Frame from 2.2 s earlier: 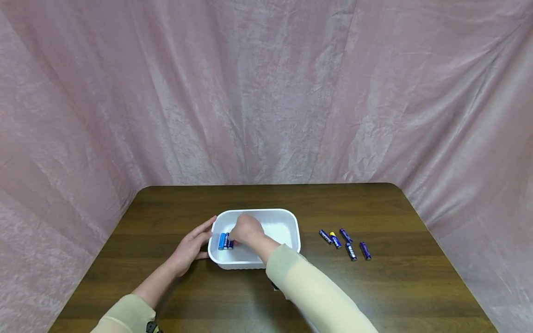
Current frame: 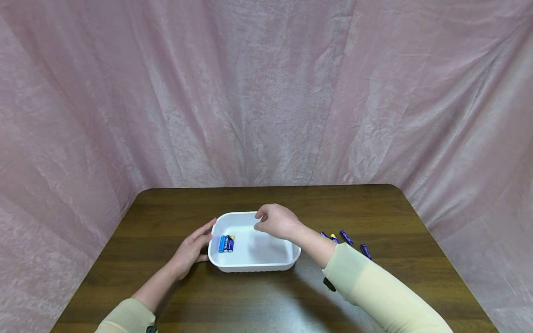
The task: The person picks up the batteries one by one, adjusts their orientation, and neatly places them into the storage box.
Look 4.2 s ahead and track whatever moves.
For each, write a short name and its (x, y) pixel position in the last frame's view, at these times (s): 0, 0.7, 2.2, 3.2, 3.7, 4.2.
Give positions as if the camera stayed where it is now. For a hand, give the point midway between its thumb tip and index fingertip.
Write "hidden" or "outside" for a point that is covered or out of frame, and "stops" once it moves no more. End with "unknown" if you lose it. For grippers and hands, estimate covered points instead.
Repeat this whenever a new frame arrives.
right hand: (253, 223) (274, 218) (330, 223) (359, 237) (362, 244) (362, 248)

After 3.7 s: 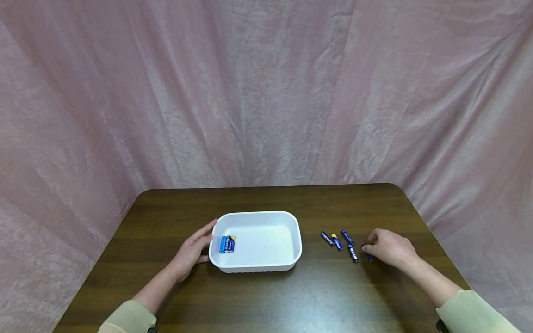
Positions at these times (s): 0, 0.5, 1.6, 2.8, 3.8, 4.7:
dark blue battery: (367, 253) (367, 252) (366, 251) (358, 230) (330, 214) (295, 209)
right hand: (363, 245) (363, 248) (363, 250) (352, 229) (324, 211) (291, 207)

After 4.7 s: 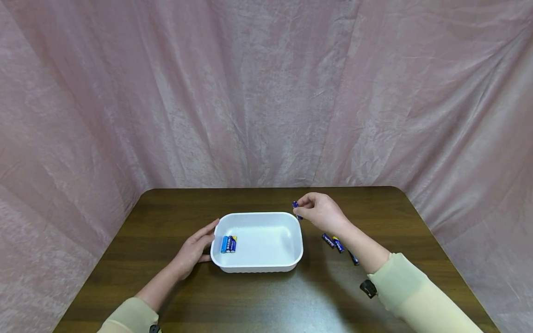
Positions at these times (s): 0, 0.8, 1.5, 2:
dark blue battery: (297, 210) (275, 211) (256, 218) (245, 227)
right hand: (293, 208) (271, 210) (252, 217) (242, 226)

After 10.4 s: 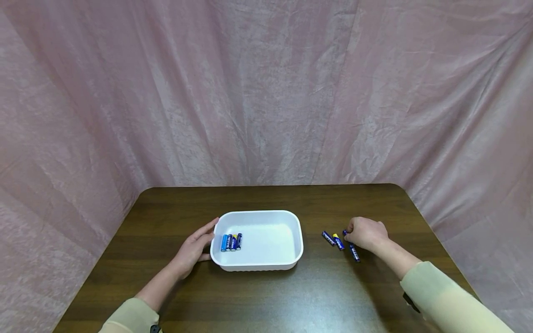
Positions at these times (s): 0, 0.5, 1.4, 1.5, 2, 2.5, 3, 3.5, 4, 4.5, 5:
dark blue battery: (348, 236) (348, 236) (347, 223) (346, 222) (343, 216) (333, 213) (318, 211) (301, 210) (287, 211) (274, 214) (263, 216)
right hand: (345, 236) (345, 235) (343, 223) (342, 221) (338, 214) (328, 211) (312, 210) (297, 210) (283, 211) (270, 213) (259, 215)

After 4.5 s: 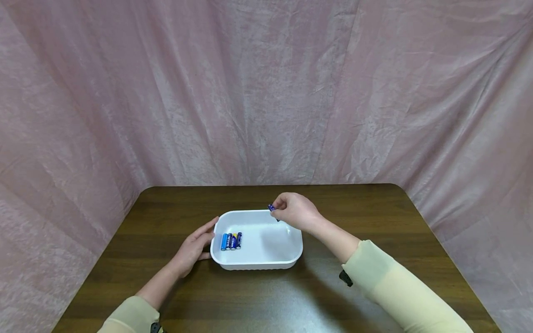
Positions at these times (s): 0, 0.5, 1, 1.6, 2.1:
dark blue battery: (274, 213) (263, 215) (256, 220) (251, 224) (248, 230)
right hand: (270, 212) (259, 214) (253, 219) (249, 224) (246, 230)

